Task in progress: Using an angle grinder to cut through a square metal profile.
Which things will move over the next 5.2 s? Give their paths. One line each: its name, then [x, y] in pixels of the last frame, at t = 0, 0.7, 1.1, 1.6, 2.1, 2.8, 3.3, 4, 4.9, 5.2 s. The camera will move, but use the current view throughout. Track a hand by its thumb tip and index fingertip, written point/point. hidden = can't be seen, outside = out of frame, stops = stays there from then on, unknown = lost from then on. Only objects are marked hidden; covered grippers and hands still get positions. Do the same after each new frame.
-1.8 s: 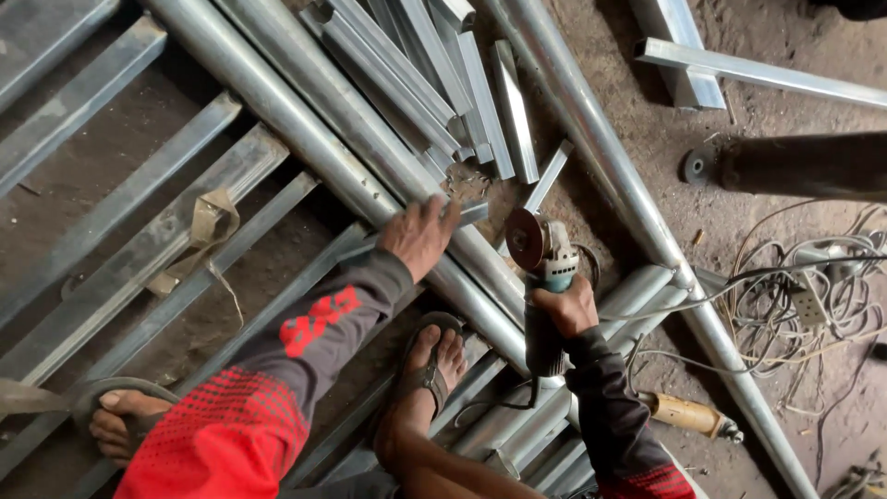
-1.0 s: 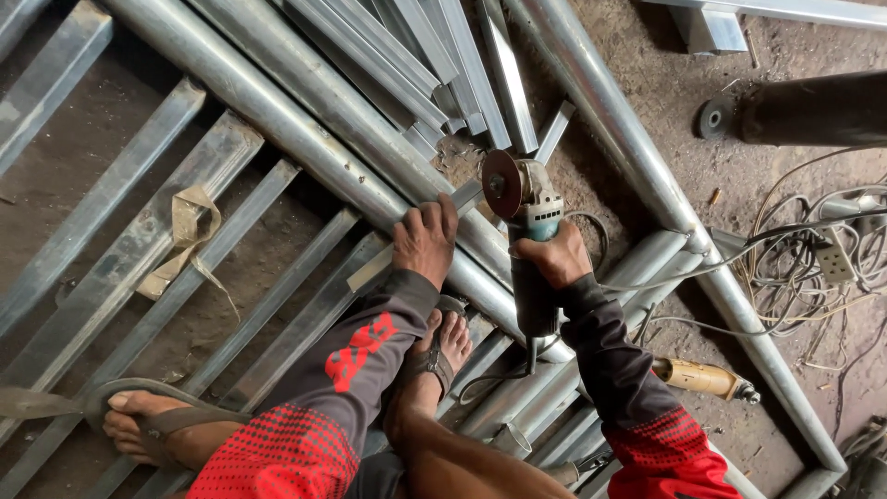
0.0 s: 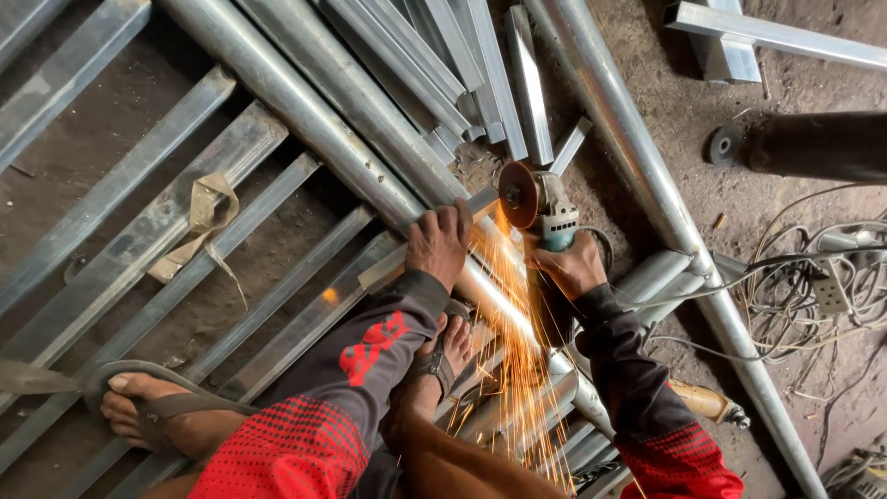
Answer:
teal and black angle grinder: [550, 247] [550, 245] [552, 248] [559, 266] [548, 283] [547, 275] [541, 275] [553, 293] [549, 288] [550, 284]
short square metal profile: [430, 238] [428, 239] [430, 241] [431, 240] [416, 199] [415, 198] [415, 200] [404, 222] [426, 205] [427, 205]
left hand: [455, 227]/[457, 199] [454, 232]/[458, 202] [454, 233]/[458, 203] [456, 229]/[460, 204] [457, 208]/[458, 191] [447, 209]/[457, 193] [445, 210]/[459, 191] [398, 204]/[376, 243] [447, 198]/[453, 194] [445, 199]/[452, 193]
right hand: [519, 253]/[543, 254] [515, 255]/[540, 254] [519, 251]/[541, 253] [536, 271]/[557, 269] [520, 291]/[538, 285] [524, 273]/[541, 272] [508, 281]/[530, 272] [523, 298]/[543, 294] [519, 290]/[540, 286] [524, 291]/[544, 287]

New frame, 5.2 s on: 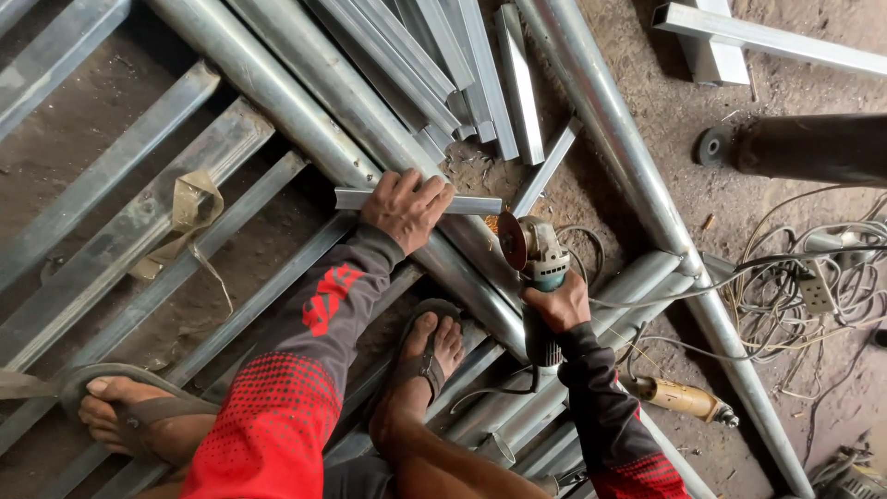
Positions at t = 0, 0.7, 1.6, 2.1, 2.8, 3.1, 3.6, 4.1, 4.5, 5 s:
teal and black angle grinder: [542, 283] [546, 272] [544, 267] [555, 294] [541, 256] [535, 235] [535, 228] stops
short square metal profile: [419, 202] [417, 202] [417, 203] [421, 211] [419, 226] [420, 226] [419, 223] [421, 224] [417, 227] [419, 231]
right hand: [516, 290]/[536, 285] [518, 279]/[536, 275] [515, 277]/[534, 273] [534, 298]/[550, 298] [506, 263]/[530, 263] [501, 242]/[522, 243] [502, 237]/[524, 235] [506, 239]/[526, 234] [507, 234]/[529, 233] [505, 235]/[523, 228]

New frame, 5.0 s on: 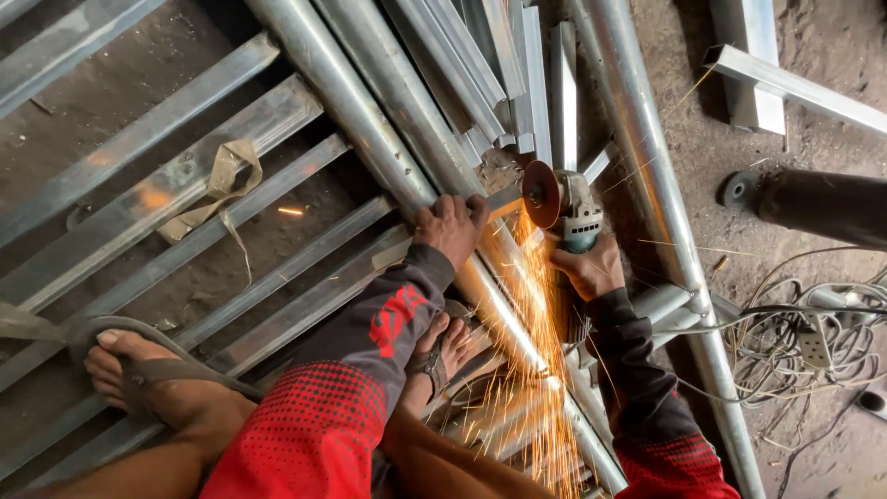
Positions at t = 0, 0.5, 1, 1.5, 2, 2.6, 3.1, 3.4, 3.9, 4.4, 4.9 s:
teal and black angle grinder: [572, 243] [575, 245] [575, 256] [558, 302] [549, 295] [542, 292] [543, 289] [541, 284] [539, 284] [546, 286] [546, 308]
short square metal profile: [449, 231] [450, 229] [449, 226] [430, 193] [427, 192] [426, 193] [427, 195] [428, 193] [427, 195] [428, 195] [437, 181]
left hand: [468, 206]/[468, 201] [466, 208]/[470, 201] [467, 212]/[471, 200] [464, 211]/[470, 196] [461, 211]/[468, 193] [454, 209]/[469, 195] [456, 210]/[470, 195] [459, 211]/[469, 194] [461, 211]/[473, 192] [462, 211]/[474, 189] [475, 187]/[464, 182]
right hand: [537, 249]/[555, 244] [543, 249]/[561, 248] [548, 261]/[572, 262] [528, 308]/[548, 307] [517, 306]/[536, 299] [522, 302]/[538, 295] [517, 299]/[529, 298] [511, 290]/[534, 292] [511, 287]/[533, 290] [514, 291]/[535, 289] [518, 313]/[537, 309]

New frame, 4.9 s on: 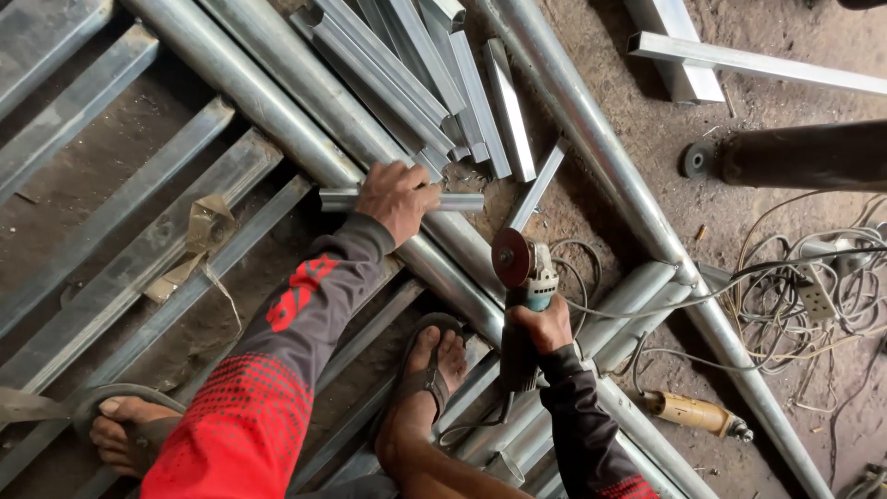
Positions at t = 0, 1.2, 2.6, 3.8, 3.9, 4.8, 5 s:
teal and black angle grinder: [528, 302] [532, 270] [530, 260] [526, 245] stops
short square metal profile: [402, 201] [404, 200] [401, 201] [415, 249] stops
left hand: [438, 200]/[428, 197] [429, 209]/[438, 190] [429, 212]/[436, 194] [439, 236]/[438, 210] [442, 234]/[437, 211] [440, 241]/[439, 214] [439, 245]/[441, 219]
right hand: [502, 311]/[520, 305] [509, 279]/[530, 271] [500, 277]/[520, 262] [498, 254]/[517, 251] [497, 255]/[516, 252] [501, 254]/[521, 247] [503, 254]/[526, 248]

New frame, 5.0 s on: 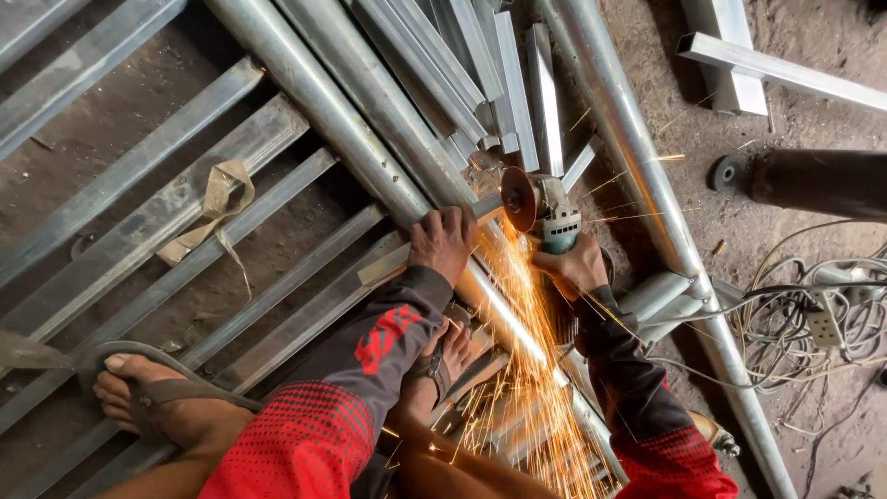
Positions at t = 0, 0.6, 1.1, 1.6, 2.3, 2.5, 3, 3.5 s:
teal and black angle grinder: [552, 245] [554, 249] [563, 292] [552, 287] [552, 279] stops
short square metal profile: [432, 238] [434, 241] [423, 213] [426, 201] stops
left hand: [458, 236]/[463, 211] [458, 236]/[463, 211] [452, 213]/[458, 208] stops
right hand: [523, 254]/[547, 250] [529, 261]/[551, 257] [535, 299]/[559, 299] [523, 295]/[545, 292] [521, 286]/[540, 280] [522, 285]/[541, 286] [522, 288]/[542, 283] [516, 281]/[535, 280]

